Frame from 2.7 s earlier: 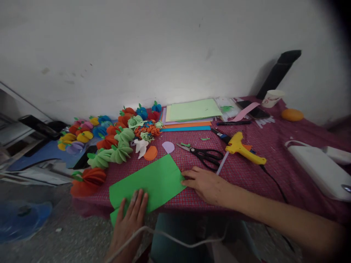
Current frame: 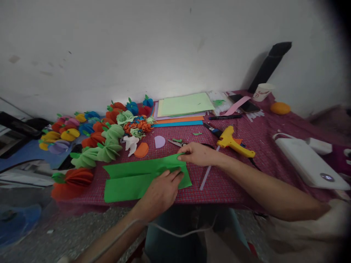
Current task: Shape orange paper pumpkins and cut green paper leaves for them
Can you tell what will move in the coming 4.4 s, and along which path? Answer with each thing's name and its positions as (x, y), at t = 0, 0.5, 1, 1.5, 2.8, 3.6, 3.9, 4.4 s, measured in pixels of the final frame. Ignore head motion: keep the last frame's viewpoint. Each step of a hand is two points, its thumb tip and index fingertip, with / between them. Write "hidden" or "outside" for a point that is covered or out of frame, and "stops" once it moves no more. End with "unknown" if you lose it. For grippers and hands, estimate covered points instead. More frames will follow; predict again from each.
bright green paper sheet: (147, 179) (148, 184) (147, 183) (149, 183) (151, 173) (154, 197) (155, 200) (154, 201)
left hand: (177, 186)/(186, 175) (177, 187)/(184, 175) (174, 189)/(173, 178) (174, 181)/(175, 177) (160, 142)/(153, 155) (167, 143)/(162, 157) (176, 155)/(171, 150) (181, 163)/(170, 165)
right hand: (179, 159)/(178, 163) (183, 165)/(181, 169) (188, 178)/(184, 179) (196, 176)/(189, 174) (190, 165)/(187, 152) (198, 166)/(198, 165) (195, 164)/(199, 166) (194, 165)/(196, 166)

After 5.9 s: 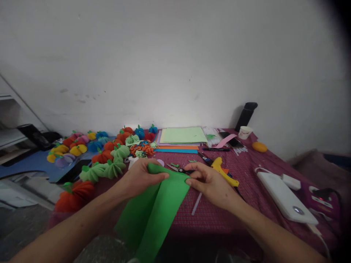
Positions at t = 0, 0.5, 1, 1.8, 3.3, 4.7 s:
bright green paper sheet: (154, 210) (153, 220) (154, 220) (153, 222) (138, 200) (141, 203)
left hand: (169, 174)/(160, 178) (174, 185)/(166, 187) (174, 188)/(169, 189) (175, 195)/(169, 195) (167, 207)/(174, 194) (172, 224)/(177, 209)
right hand: (187, 181)/(186, 171) (187, 185)/(174, 183) (188, 191)/(180, 196) (186, 190)/(175, 193) (175, 196)/(172, 195) (181, 194)/(173, 198)

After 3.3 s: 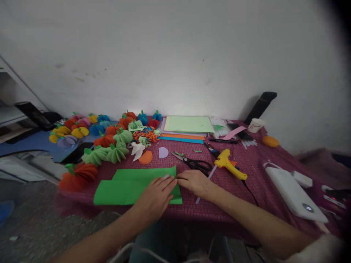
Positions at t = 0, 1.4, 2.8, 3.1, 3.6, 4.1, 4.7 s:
left hand: (172, 195)/(179, 183) (176, 211)/(181, 197) (180, 226)/(184, 203) (178, 225)/(185, 204) (174, 226)/(184, 205) (171, 225)/(184, 205) (178, 228)/(184, 199)

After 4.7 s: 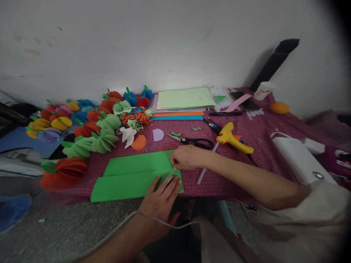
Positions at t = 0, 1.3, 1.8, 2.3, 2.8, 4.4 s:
left hand: (179, 211)/(184, 183) (168, 185)/(177, 178) (169, 184)/(178, 178) (180, 203)/(179, 179) (183, 204)/(178, 179) (173, 193)/(177, 178)
right hand: (175, 169)/(176, 166) (176, 170)/(175, 167) (193, 168)/(192, 172) (189, 162)/(184, 161) (169, 158)/(169, 151) (176, 166)/(172, 164)

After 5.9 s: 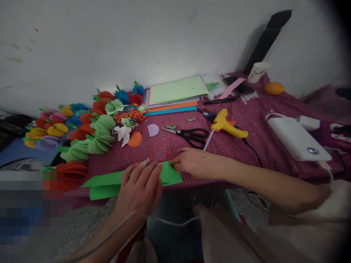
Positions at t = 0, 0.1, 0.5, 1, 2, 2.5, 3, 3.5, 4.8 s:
bright green paper sheet: (134, 180) (136, 180) (137, 181) (136, 181) (172, 172) (176, 167) (176, 166) (178, 166) (179, 171)
left hand: (158, 181)/(164, 169) (158, 175)/(164, 168) (161, 169)/(163, 168) (164, 169)/(162, 168) (166, 141)/(164, 144) (169, 145)/(168, 148) (168, 147)/(167, 151) (172, 149)/(169, 152) (172, 136)/(170, 146)

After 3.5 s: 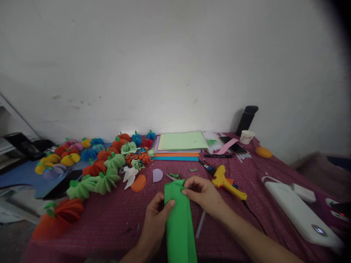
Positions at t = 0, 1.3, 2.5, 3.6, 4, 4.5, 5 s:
bright green paper sheet: (180, 223) (180, 230) (178, 232) (179, 231) (176, 235) (175, 237) (175, 238)
left hand: (175, 202)/(172, 204) (177, 189)/(174, 199) (176, 195)/(177, 200) (169, 196)/(176, 206) (180, 202)/(178, 204) (180, 196)/(180, 199) (179, 198)/(179, 203)
right hand: (182, 192)/(186, 191) (181, 197)/(181, 198) (181, 196)/(186, 194) (185, 195)/(191, 188) (185, 198)/(190, 189) (185, 198)/(186, 184) (184, 197)/(183, 200)

